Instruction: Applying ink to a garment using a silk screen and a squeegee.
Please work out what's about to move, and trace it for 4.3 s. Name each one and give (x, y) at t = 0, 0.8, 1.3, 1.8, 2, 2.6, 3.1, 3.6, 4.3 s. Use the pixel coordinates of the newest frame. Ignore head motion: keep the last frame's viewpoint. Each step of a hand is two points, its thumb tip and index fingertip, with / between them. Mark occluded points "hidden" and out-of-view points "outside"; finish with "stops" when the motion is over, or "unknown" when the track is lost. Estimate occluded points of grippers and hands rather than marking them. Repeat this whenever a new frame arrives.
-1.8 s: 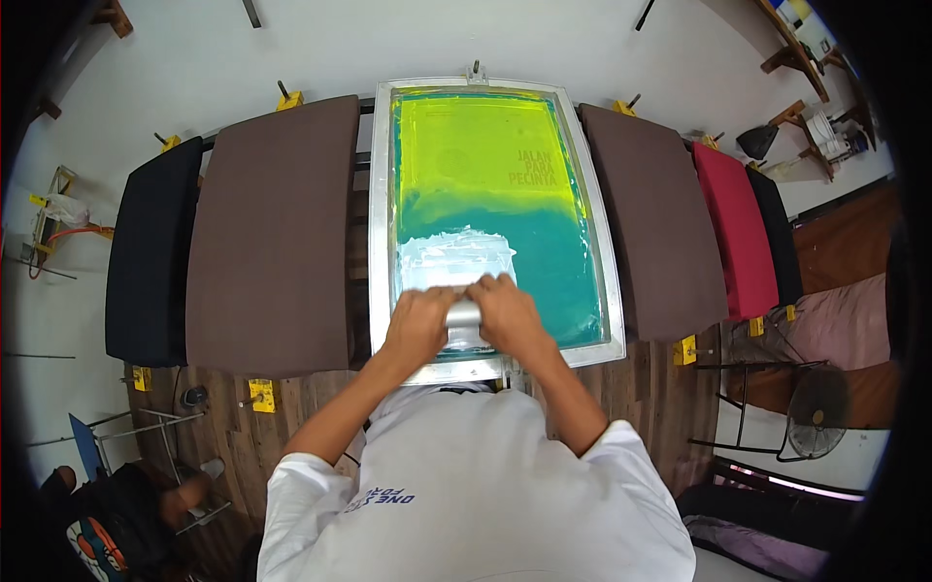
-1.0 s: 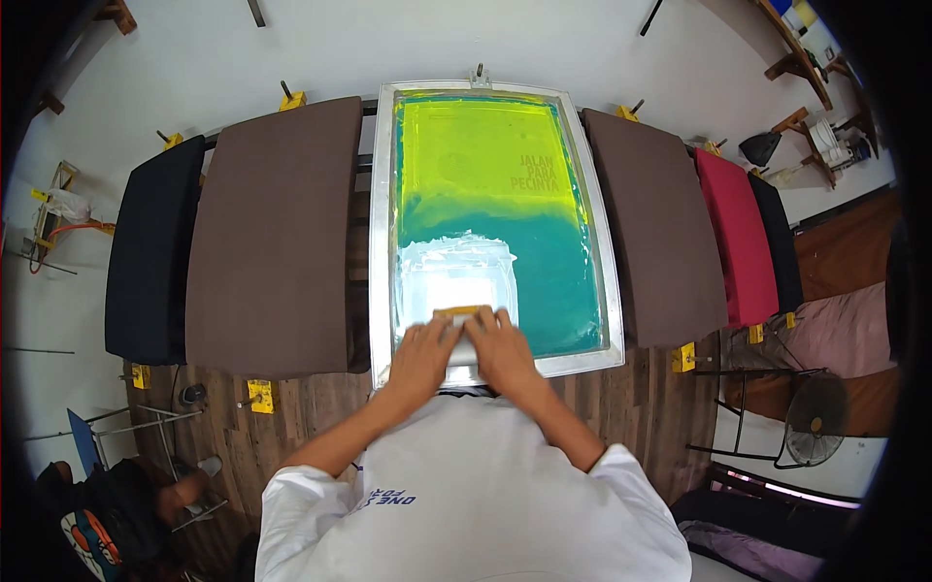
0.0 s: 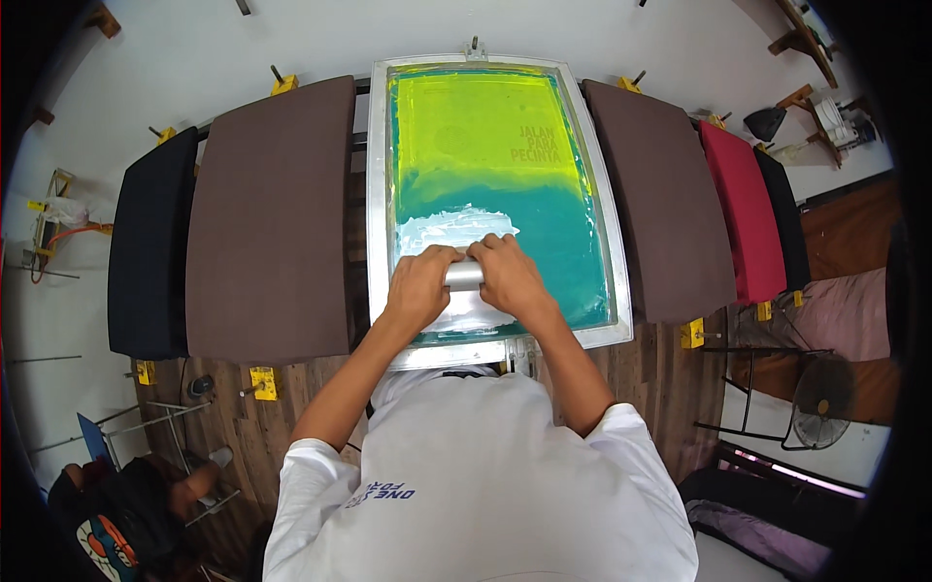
small aluminium squeegee with yellow blade: (465, 271) (462, 315) (462, 300) (462, 313) (458, 286) (460, 312) (456, 273) (464, 329) (468, 282)
left hand: (442, 281)/(458, 257) (436, 340)/(454, 306) (430, 322)/(454, 285) (433, 336)/(457, 298) (430, 317)/(452, 276) (431, 344)/(454, 305) (431, 289)/(448, 261) (441, 340)/(458, 316) (441, 289)/(461, 266)
right hand: (490, 278)/(475, 257) (487, 329)/(470, 301) (482, 313)/(468, 289) (484, 324)/(472, 301) (478, 305)/(467, 281) (479, 331)/(464, 307) (482, 284)/(465, 262) (490, 337)/(475, 318) (492, 293)/(473, 269)

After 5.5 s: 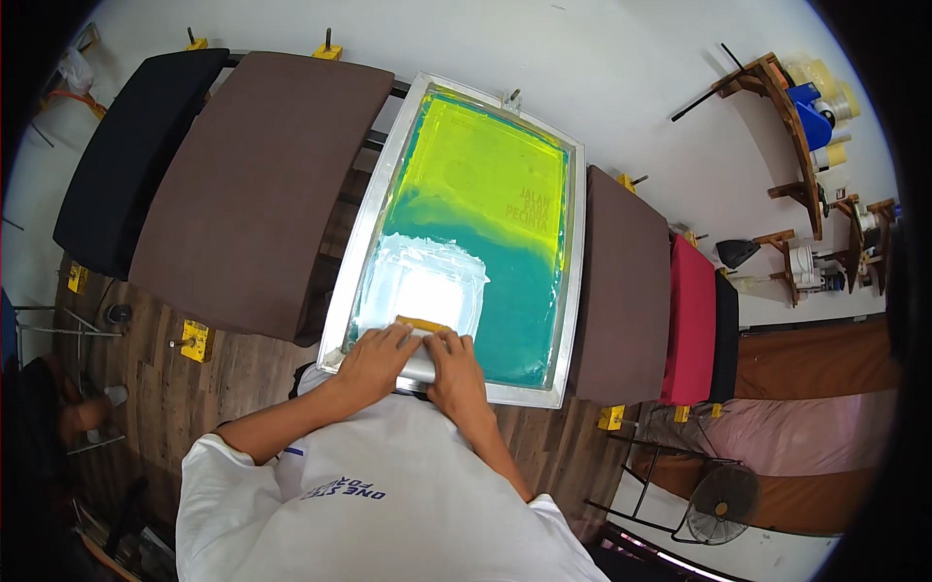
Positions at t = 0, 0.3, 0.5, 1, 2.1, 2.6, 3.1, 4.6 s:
small aluminium squeegee with yellow blade: (419, 349) (423, 371) (429, 320) (425, 312) (421, 323) (418, 334) (415, 335) (416, 349)
left hand: (388, 367)/(418, 337) (393, 378)/(414, 357) (399, 322)/(428, 303) (389, 332)/(423, 304) (383, 342)/(418, 313) (384, 353)/(416, 323) (380, 355)/(411, 326) (384, 364)/(413, 339)
right hand: (437, 382)/(427, 340) (440, 387)/(427, 355) (449, 340)/(438, 304) (438, 338)/(433, 306) (436, 345)/(428, 313) (437, 357)/(426, 323) (433, 363)/(424, 327) (433, 380)/(422, 343)

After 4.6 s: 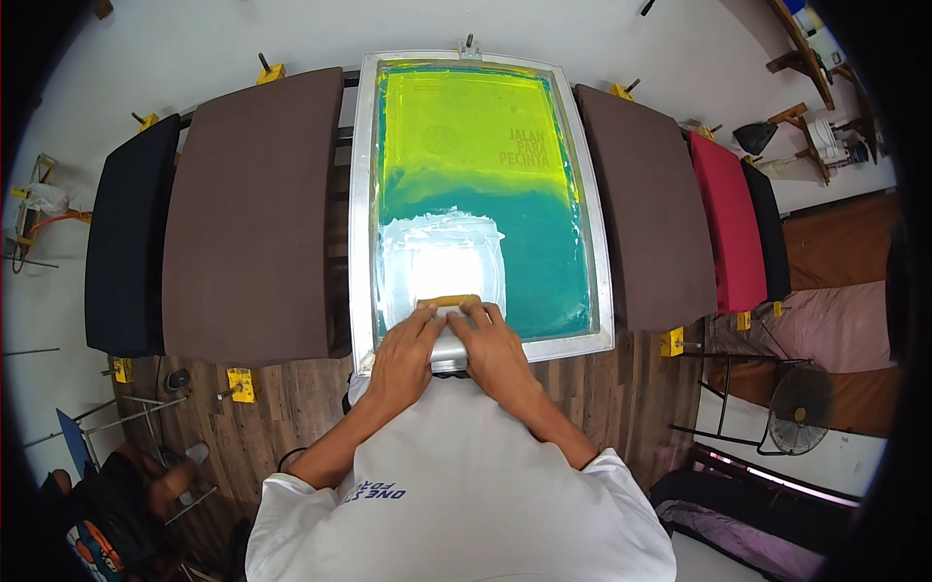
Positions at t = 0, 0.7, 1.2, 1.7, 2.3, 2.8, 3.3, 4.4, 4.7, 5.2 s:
small aluminium squeegee with yellow blade: (449, 327) (447, 339) (450, 344) (443, 262) (453, 323) (444, 275) (450, 348) (447, 305) (452, 335) (446, 317)
left hand: (421, 351)/(441, 319) (417, 364)/(441, 330) (421, 370)/(443, 336) (414, 276)/(435, 246) (420, 338)/(445, 306) (415, 283)/(439, 257) (423, 355)/(446, 328) (414, 331)/(441, 296) (421, 345)/(446, 318) (414, 345)/(442, 307)
right hand: (475, 353)/(453, 319) (477, 359)/(454, 328) (475, 357)/(457, 334) (470, 271)/(448, 248) (480, 331)/(462, 309) (467, 284)/(454, 260) (475, 350)/(466, 334) (469, 322)/(459, 296) (479, 344)/(463, 320) (469, 336)/(460, 311)

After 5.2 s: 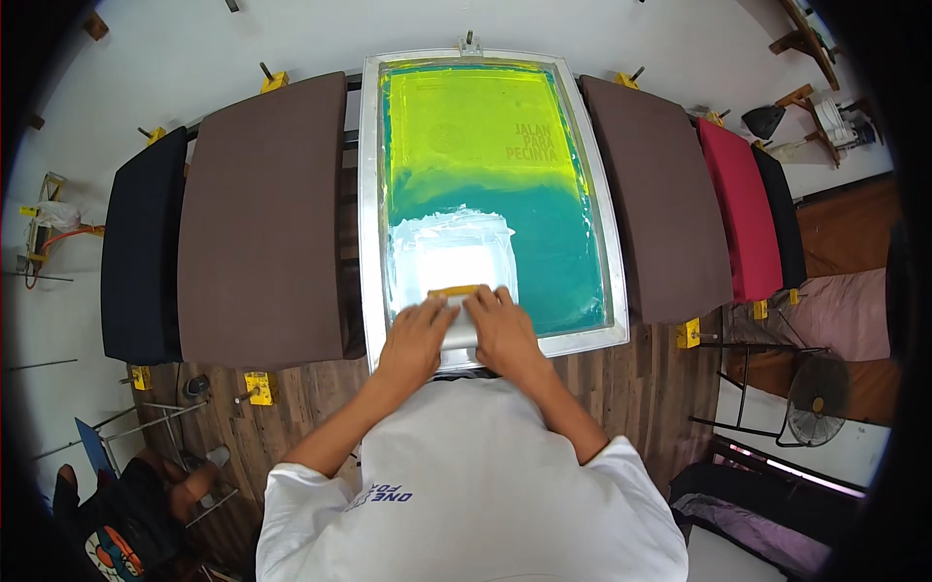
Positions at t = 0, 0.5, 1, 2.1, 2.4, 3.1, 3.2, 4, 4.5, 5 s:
small aluminium squeegee with yellow blade: (459, 316) (429, 270) (456, 343) (454, 281) (461, 341) (461, 344) (461, 345) (453, 297) (453, 287) (455, 302)
left hand: (428, 344)/(454, 306) (409, 280)/(428, 256) (428, 355)/(452, 322) (427, 300)/(448, 269) (431, 367)/(454, 331) (431, 370)/(455, 331) (431, 361)/(454, 326) (424, 320)/(450, 279) (424, 318)/(448, 279) (425, 328)/(450, 290)
right hand: (482, 333)/(472, 309) (460, 280)/(449, 258) (487, 345)/(470, 324) (484, 299)/(467, 269) (491, 359)/(473, 329) (487, 361)/(472, 336) (488, 353)/(472, 331) (476, 315)/(464, 285) (475, 313)/(464, 286) (483, 318)/(464, 287)

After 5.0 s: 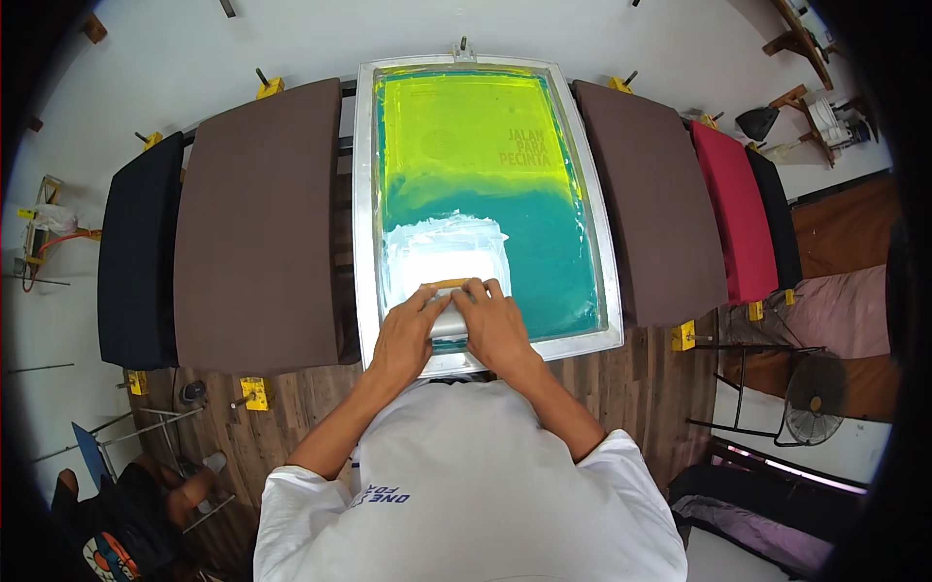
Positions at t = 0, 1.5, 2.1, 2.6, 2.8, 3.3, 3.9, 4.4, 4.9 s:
small aluminium squeegee with yellow blade: (450, 307) (453, 318) (454, 321) (455, 335) (453, 331) (455, 338) (448, 279) (450, 300) (451, 319)
left hand: (420, 333)/(445, 295) (421, 341)/(446, 304) (424, 346)/(447, 311) (424, 357)/(449, 320) (424, 357)/(447, 322) (427, 366)/(450, 331) (426, 294)/(447, 267) (427, 313)/(447, 285) (425, 334)/(451, 309)
right hand: (478, 323)/(459, 292) (479, 334)/(459, 305) (481, 342)/(460, 312) (480, 350)/(461, 320) (478, 350)/(462, 321) (479, 359)/(465, 334) (471, 289)/(458, 271) (474, 310)/(460, 289) (477, 324)/(466, 310)

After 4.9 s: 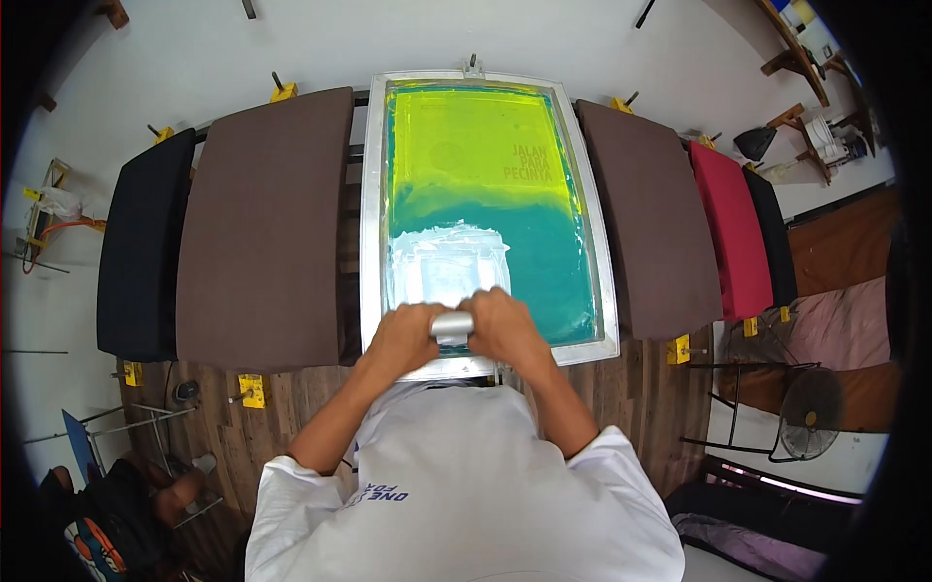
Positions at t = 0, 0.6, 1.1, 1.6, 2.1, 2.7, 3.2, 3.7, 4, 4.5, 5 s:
small aluminium squeegee with yellow blade: (453, 323) (459, 352) (451, 325) (442, 271) (432, 248) (451, 278) (461, 339) (456, 290) (461, 335) (456, 284) (463, 307)
left hand: (426, 336)/(453, 314) (435, 357)/(457, 332) (426, 338)/(446, 312) (423, 288)/(442, 263) (417, 267)/(431, 246) (428, 291)/(446, 273) (433, 347)/(452, 327) (432, 301)/(452, 279) (435, 344)/(456, 319) (432, 295)/(449, 277) (449, 319)/(465, 291)
right hand: (477, 329)/(467, 315) (482, 357)/(467, 334) (471, 336)/(460, 313) (465, 288)/(456, 266) (456, 268)/(448, 252) (468, 294)/(459, 273) (480, 345)/(468, 324) (481, 301)/(466, 277) (486, 348)/(467, 318) (473, 295)/(466, 278) (486, 324)/(480, 301)

